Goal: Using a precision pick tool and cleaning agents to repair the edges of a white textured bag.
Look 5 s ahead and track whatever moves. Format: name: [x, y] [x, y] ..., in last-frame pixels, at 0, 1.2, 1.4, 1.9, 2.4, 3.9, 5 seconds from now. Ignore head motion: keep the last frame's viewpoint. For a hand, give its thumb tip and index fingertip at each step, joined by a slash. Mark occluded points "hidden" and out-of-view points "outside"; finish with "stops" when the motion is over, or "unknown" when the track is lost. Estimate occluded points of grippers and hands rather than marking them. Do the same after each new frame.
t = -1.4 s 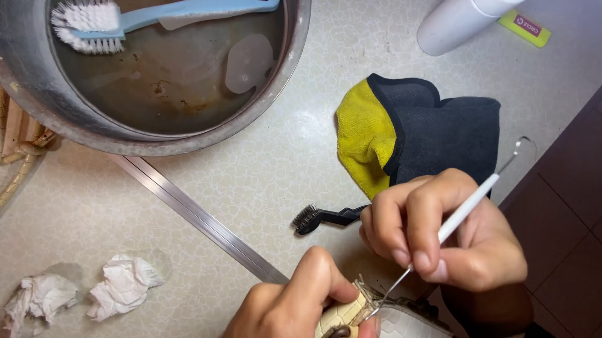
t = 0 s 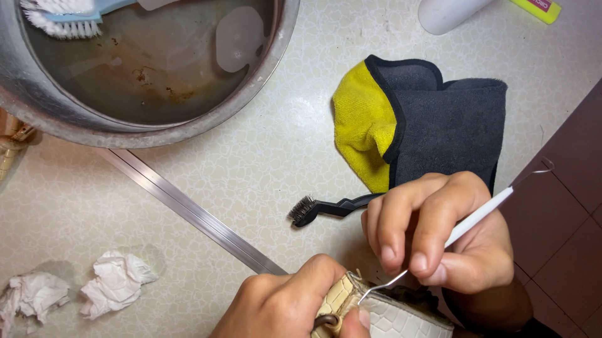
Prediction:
white-handled metal pick tool: [468, 223] [468, 213] hidden hidden hidden hidden [460, 209]
left hand: [356, 317]/[336, 307] [357, 312]/[349, 305] [370, 312]/[361, 307] [367, 311]/[359, 306] [365, 310]/[358, 304] [360, 309]/[354, 304] [359, 312]/[347, 312]
right hand: [433, 269]/[431, 261] [408, 268]/[438, 247] unknown

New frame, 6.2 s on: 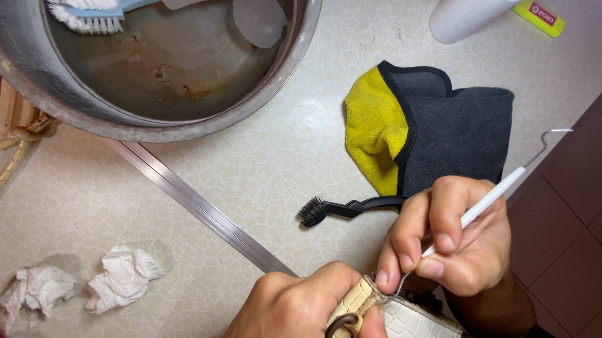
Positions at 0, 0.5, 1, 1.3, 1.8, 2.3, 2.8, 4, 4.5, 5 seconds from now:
white-handled metal pick tool: [474, 212] [476, 214] [481, 217] [483, 219] [484, 219] [552, 236] [540, 299] [506, 315] [500, 318] [501, 319]
left hand: [366, 313]/[355, 312] [367, 313]/[354, 313] [368, 316]/[360, 316] [368, 318]/[361, 317] [369, 318]/[360, 314] [371, 314]/[357, 304] [373, 314]/[352, 301] [380, 309]/[345, 316] [378, 309]/[342, 314] [373, 306]/[339, 312]
right hand: [419, 265]/[448, 244] [420, 265]/[449, 246] [423, 268]/[455, 252] [422, 270]/[457, 254] [420, 268]/[456, 253] [503, 296]/[507, 267] [490, 319]/[435, 307] [485, 323]/[469, 319] [460, 328]/[468, 319] [442, 324]/[466, 317]

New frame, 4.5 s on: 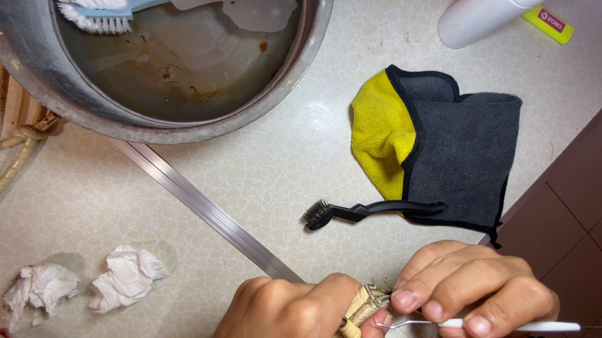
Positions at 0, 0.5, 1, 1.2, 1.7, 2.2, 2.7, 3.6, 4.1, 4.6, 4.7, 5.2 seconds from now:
white-handled metal pick tool: [508, 325] [508, 326] [507, 328] [507, 330] [511, 328] [507, 319] [479, 307] [493, 303] [500, 302] [491, 300] stops
left hand: [381, 312]/[346, 317] [377, 310]/[342, 315] [378, 309]/[343, 316] [376, 312]/[344, 314] [376, 313]/[346, 313] [386, 312]/[346, 315] [388, 318]/[345, 314] [400, 324]/[344, 304] [364, 318]/outside [355, 325]/[343, 334] [356, 324]/[341, 335] [358, 325]/outside
right hand: [466, 334]/[475, 326] [449, 330]/[473, 323] [442, 329]/[474, 325] [444, 331]/[475, 328] [446, 334]/[471, 328] [449, 329]/[470, 323] [439, 333]/[448, 320] [451, 321]/[437, 307] [453, 323]/[430, 309] [434, 310]/[420, 305] [434, 313]/[418, 308] [428, 313]/[414, 309]

